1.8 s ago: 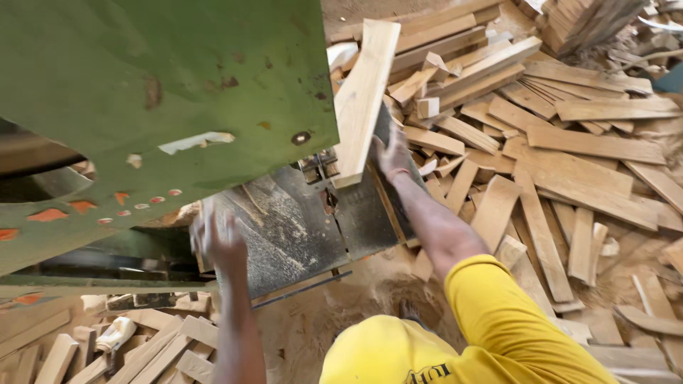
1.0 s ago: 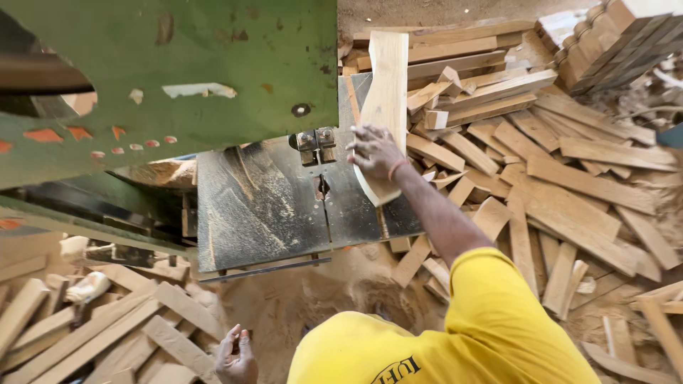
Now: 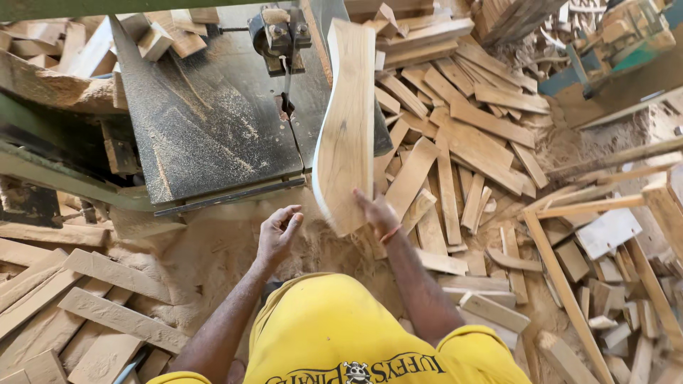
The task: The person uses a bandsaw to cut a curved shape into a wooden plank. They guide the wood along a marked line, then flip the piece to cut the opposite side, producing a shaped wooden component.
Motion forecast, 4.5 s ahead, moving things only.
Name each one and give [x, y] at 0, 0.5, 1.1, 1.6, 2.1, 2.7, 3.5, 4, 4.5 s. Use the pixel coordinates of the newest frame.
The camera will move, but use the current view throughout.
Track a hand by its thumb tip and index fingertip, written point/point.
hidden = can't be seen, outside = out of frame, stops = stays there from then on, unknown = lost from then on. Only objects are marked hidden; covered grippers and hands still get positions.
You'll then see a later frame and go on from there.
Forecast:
curved wooden plank: [348, 126] [335, 189] [315, 209] [308, 207] [305, 206] [306, 202] [308, 197] [310, 193] [308, 191]
left hand: [301, 216]/[298, 208] [312, 231]/[302, 211] [291, 263]/[281, 240] [278, 252]/[271, 232] [277, 252]/[269, 233] [280, 250]/[271, 230] [282, 242]/[273, 225] [287, 244]/[278, 225] [283, 239]/[274, 222]
right hand: [355, 191]/[358, 182] [352, 269]/[350, 244] [332, 301]/[340, 263] [321, 290]/[329, 257] [322, 287]/[327, 256] [326, 281]/[331, 254] [329, 272]/[333, 248] [338, 270]/[337, 248] [334, 265]/[334, 244]

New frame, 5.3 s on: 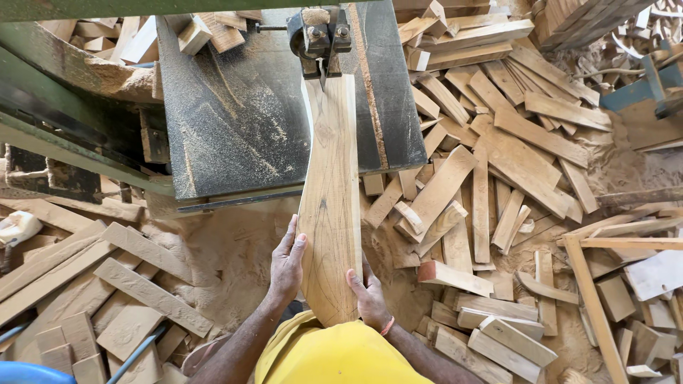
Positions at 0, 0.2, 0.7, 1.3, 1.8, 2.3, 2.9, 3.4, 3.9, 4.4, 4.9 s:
curved wooden plank: [331, 194] [331, 194] [331, 188] [332, 181] [330, 183] [333, 186] [336, 180] [337, 173] [337, 169] [337, 164] [338, 156]
left hand: [303, 238]/[295, 217] [302, 236]/[294, 215] [302, 230]/[294, 210] [304, 223]/[297, 205] [300, 223]/[298, 200] [303, 222]/[299, 198] unknown
right hand: [350, 271]/[352, 249] [351, 269]/[352, 247] [350, 263]/[352, 241] [353, 253]/[351, 235] [355, 279]/[357, 259] [363, 280]/[364, 262] [369, 270]/[368, 253] [373, 262]/[370, 246] [375, 256]/[373, 241] [377, 250]/[374, 236] [379, 243]/[376, 230]

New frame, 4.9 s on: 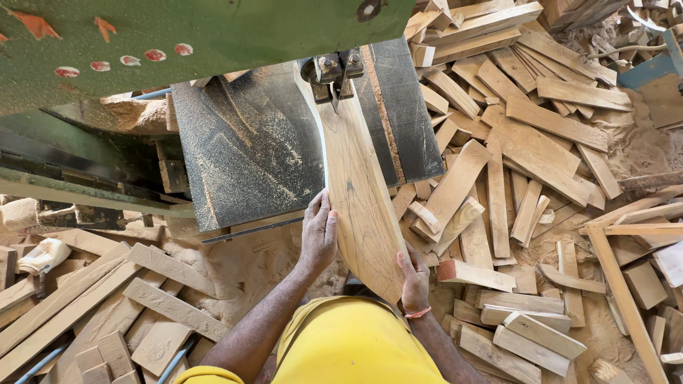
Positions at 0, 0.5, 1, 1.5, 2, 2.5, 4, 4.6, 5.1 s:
curved wooden plank: [354, 171] [355, 171] [355, 169] [355, 167] [353, 159] [352, 167] [355, 156] [355, 151] [353, 144]
left hand: [333, 213]/[324, 191] [335, 215]/[325, 194] [337, 213]/[326, 192] [336, 209]/[325, 189] [336, 201]/[325, 181] [338, 216]/[327, 193] [339, 198]/[326, 178] [339, 193]/[327, 172] [340, 188]/[326, 168]
right hand: [402, 255]/[398, 241] [406, 259]/[401, 244] [407, 253]/[403, 239] [408, 247]/[403, 235] [407, 238]/[401, 226] [409, 251]/[403, 237] [415, 233]/[410, 223] [415, 227]/[411, 216] [416, 218]/[411, 208]

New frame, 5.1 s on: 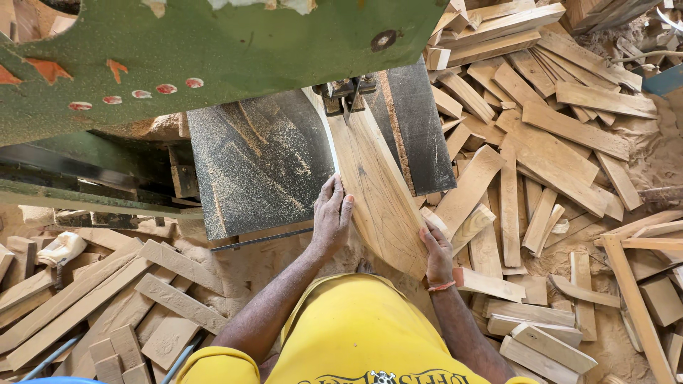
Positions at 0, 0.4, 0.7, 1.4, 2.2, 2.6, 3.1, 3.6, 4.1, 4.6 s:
curved wooden plank: [363, 153] [361, 157] [358, 152] [360, 149] [356, 146] [357, 147] [357, 141] [356, 137] [353, 133] [353, 130]
left hand: [349, 198]/[335, 177] [350, 204]/[335, 180] [348, 199]/[333, 176] [348, 190]/[333, 170] [347, 190]/[332, 169] [347, 192]/[332, 169] [347, 186]/[333, 165] [345, 180]/[332, 160] [344, 176]/[332, 155] [342, 171]/[330, 152]
right hand: [425, 230]/[420, 219] [425, 237]/[419, 226] [422, 231]/[416, 221] [424, 221]/[418, 213] [425, 220]/[418, 211] [424, 218]/[417, 211] [425, 212]/[418, 204] [423, 207]/[416, 200] [422, 201]/[415, 195] [420, 195]/[416, 194]

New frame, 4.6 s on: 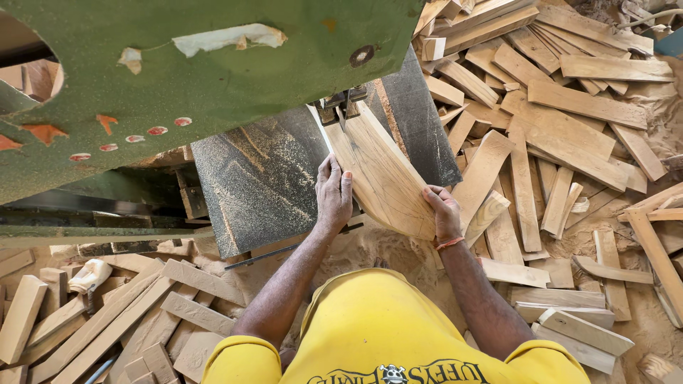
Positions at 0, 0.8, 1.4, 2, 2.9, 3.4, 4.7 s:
curved wooden plank: [353, 131] [354, 126] [355, 115] [354, 113] [352, 113] [351, 111] [351, 107]
left hand: [347, 174]/[333, 156] [345, 165]/[331, 147] [345, 153]/[331, 135] [341, 146]/[328, 128] [336, 137]/[324, 118] [334, 134]/[322, 115] [328, 122]/[320, 103]
right hand: [428, 189]/[424, 188] [429, 181]/[428, 183] [430, 168]/[428, 170] [427, 164]/[425, 167] [422, 159]/[419, 162] [419, 156]/[416, 159] [412, 147]/[409, 150]

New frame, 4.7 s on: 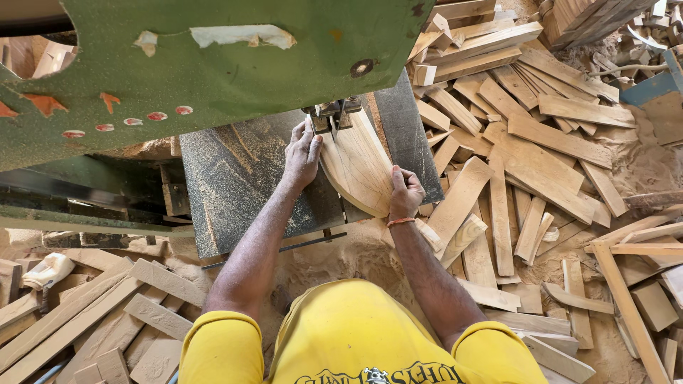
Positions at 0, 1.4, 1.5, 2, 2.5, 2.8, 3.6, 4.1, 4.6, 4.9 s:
left hand: [319, 134]/[313, 115] [319, 121]/[316, 107] [319, 116]/[318, 102] [340, 169]/[314, 146] [335, 164]/[314, 142] [332, 163]/[313, 140] [331, 158]/[312, 135] [326, 153]/[313, 126] [329, 163]/[311, 140] [329, 157]/[313, 133]
right hand: [397, 165]/[394, 167] [396, 156]/[392, 162] [396, 152]/[392, 156] [353, 194]/[394, 153] [351, 191]/[389, 155] [349, 189]/[385, 155] [344, 184]/[386, 155] [337, 183]/[383, 155] stops

